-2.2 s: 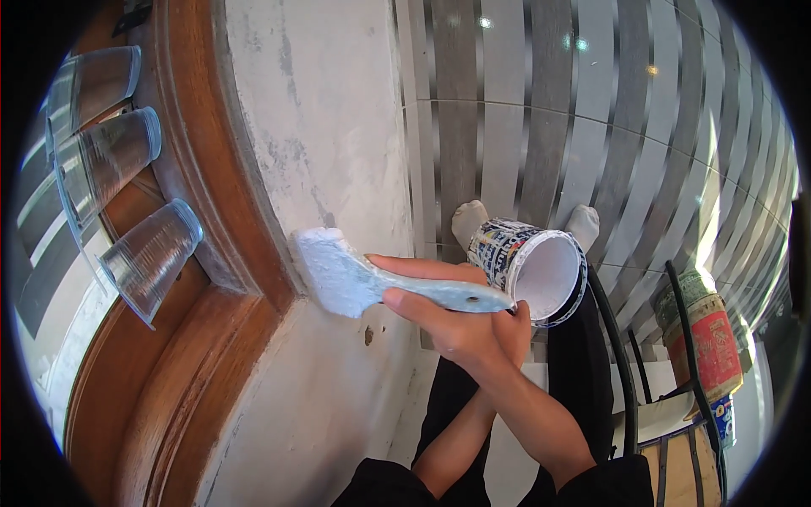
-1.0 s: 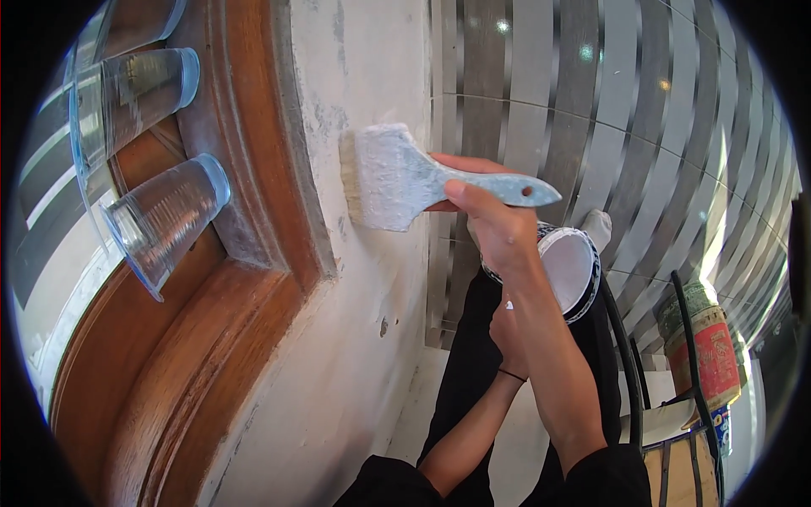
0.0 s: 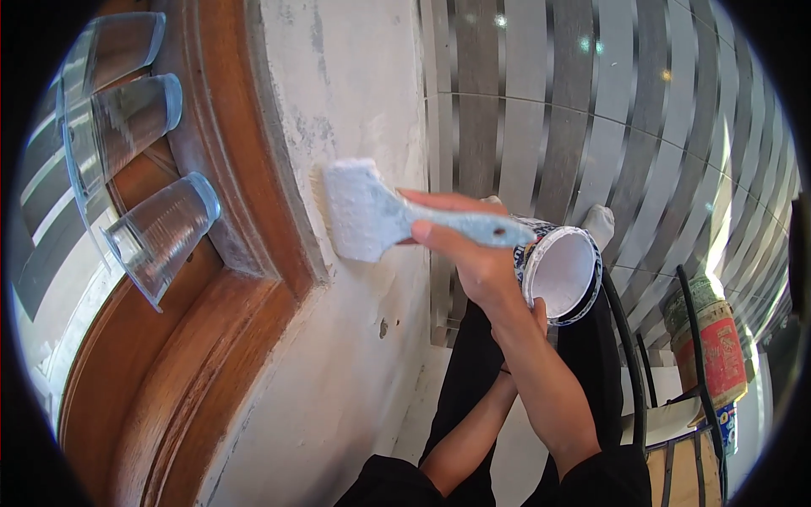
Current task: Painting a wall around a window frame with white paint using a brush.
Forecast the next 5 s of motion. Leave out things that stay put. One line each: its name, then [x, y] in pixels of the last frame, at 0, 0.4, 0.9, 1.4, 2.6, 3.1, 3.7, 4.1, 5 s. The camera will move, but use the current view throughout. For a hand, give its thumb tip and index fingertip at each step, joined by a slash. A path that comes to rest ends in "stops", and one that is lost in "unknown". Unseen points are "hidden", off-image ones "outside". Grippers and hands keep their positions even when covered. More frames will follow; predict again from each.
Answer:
wide paintbrush with light blue handle: [400, 215] [395, 271] [397, 247] [447, 183] [526, 260] [555, 269] [565, 265] [569, 266] [459, 230]
small paint bucket with printed label: [553, 269] [549, 267] [549, 268] [553, 271] [530, 264] [527, 264] [520, 257] [518, 256] [555, 269]
left hand: [534, 300]/[519, 288] [540, 301]/[525, 284] [534, 297]/[515, 285] [540, 297]/[516, 282] [522, 293]/[504, 300] [515, 293]/[500, 297] [504, 292]/[488, 289] [504, 291]/[490, 291] [521, 302]/[513, 305]
right hand: [415, 234]/[401, 196] [410, 288]/[395, 253] [415, 253]/[402, 228] [444, 192]/[442, 176] [523, 262]/[515, 245] [568, 277]/[558, 256] [580, 273]/[572, 251] [593, 274]/[581, 251] [463, 234]/[457, 217]

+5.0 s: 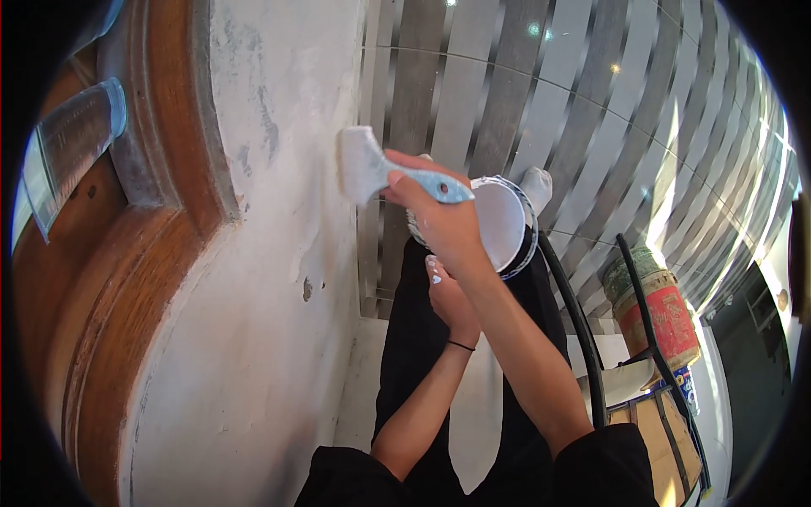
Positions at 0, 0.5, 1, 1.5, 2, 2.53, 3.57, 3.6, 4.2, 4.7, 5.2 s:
wide paintbrush with light blue handle: [387, 171] [361, 113] [385, 78] [344, 152] [363, 96] [381, 103] [356, 143] [348, 153] [362, 72] [371, 153] [326, 262]
small paint bucket with printed label: [492, 224] [493, 225] [466, 218] [495, 216] [491, 223] [492, 223] [481, 232] [481, 232] [494, 221] [493, 231] [479, 234]
left hand: [455, 259]/[447, 264] [468, 265]/[458, 259] [465, 253]/[453, 263] [460, 272]/[449, 270] [466, 264]/[445, 255] [473, 262]/[454, 254] [472, 270]/[455, 267] [467, 270]/[448, 265] [454, 260]/[454, 263] [474, 264]/[450, 254] [469, 268]/[454, 267]
right hand: [391, 175]/[384, 158] [358, 114]/[355, 103] [392, 78]/[383, 64] [360, 166]/[341, 142] [362, 104]/[355, 94] [380, 116]/[381, 100] [363, 146]/[359, 133] [354, 162]/[349, 146] [360, 67]/[360, 63] [379, 164]/[370, 141] [355, 275]/[341, 235]

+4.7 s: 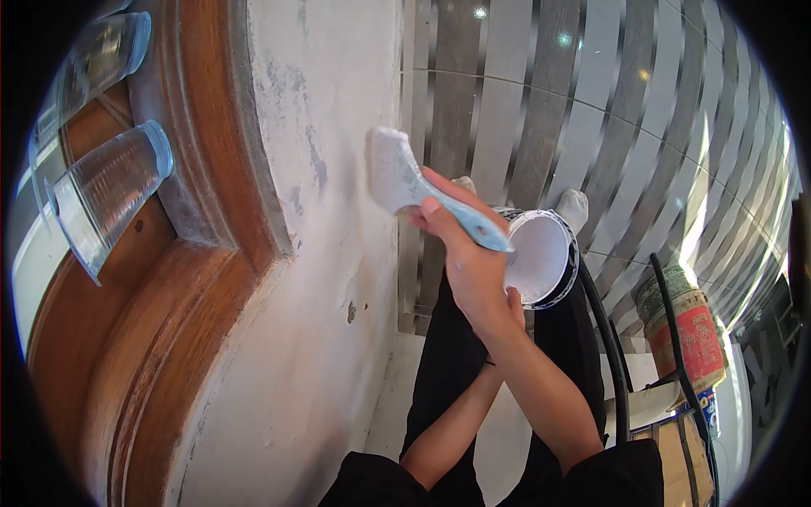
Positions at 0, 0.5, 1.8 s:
wide paintbrush with light blue handle: [422, 189] [380, 294] [382, 236]
right hand: [431, 202]/[421, 176] [408, 308]/[394, 268] [408, 238]/[391, 215]

